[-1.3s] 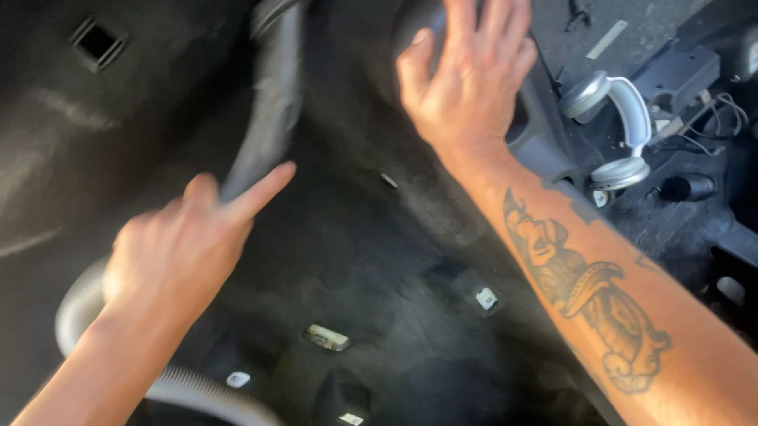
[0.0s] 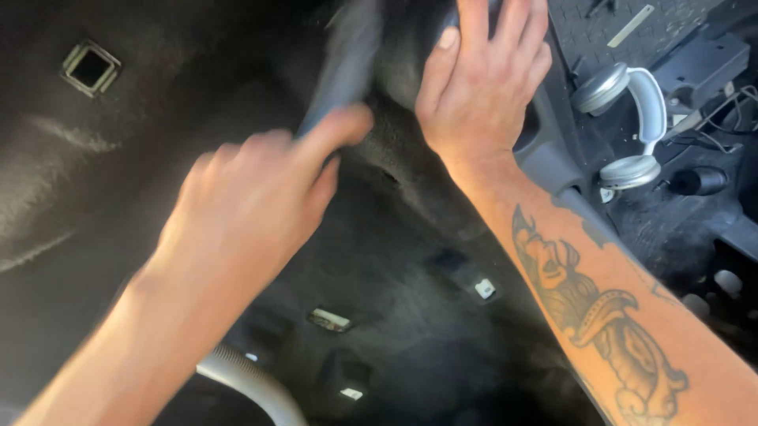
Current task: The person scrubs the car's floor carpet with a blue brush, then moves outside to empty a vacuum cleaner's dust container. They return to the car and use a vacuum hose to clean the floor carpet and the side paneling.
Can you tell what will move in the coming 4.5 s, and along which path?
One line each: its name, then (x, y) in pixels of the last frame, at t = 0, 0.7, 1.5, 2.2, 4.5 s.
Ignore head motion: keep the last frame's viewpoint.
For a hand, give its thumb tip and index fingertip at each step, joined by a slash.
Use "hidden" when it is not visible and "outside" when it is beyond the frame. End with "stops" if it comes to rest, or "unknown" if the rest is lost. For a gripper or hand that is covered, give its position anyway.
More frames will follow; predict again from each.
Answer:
gray vacuum hose with nozzle: (339, 83) (385, 45) (305, 101) (403, 6) (359, 62)
left hand: (320, 178)/(345, 130) (349, 131)/(384, 87) (272, 186)/(321, 86) (356, 81)/(420, 2) (329, 121)/(339, 35)
right hand: (437, 43)/outside (438, 41)/outside (441, 33)/outside (444, 40)/outside (447, 30)/outside

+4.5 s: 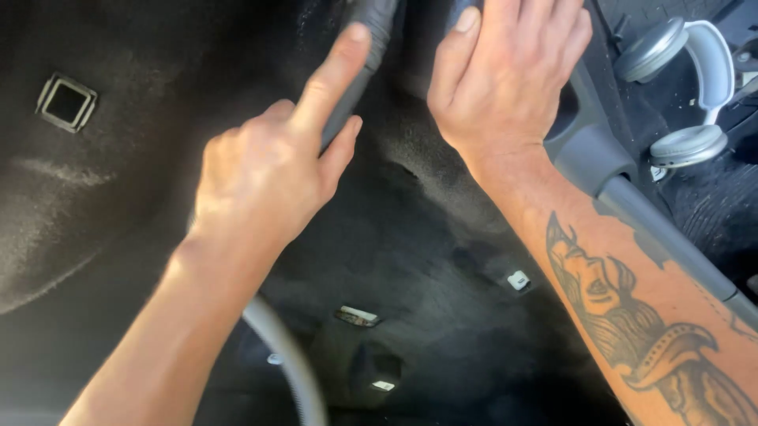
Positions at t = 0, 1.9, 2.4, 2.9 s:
gray vacuum hose with nozzle: (365, 69) (527, 252) (534, 274) (481, 270)
left hand: (338, 134)/(340, 44) (538, 300)/(511, 250) (547, 320)/(521, 270) (503, 302)/(462, 244)

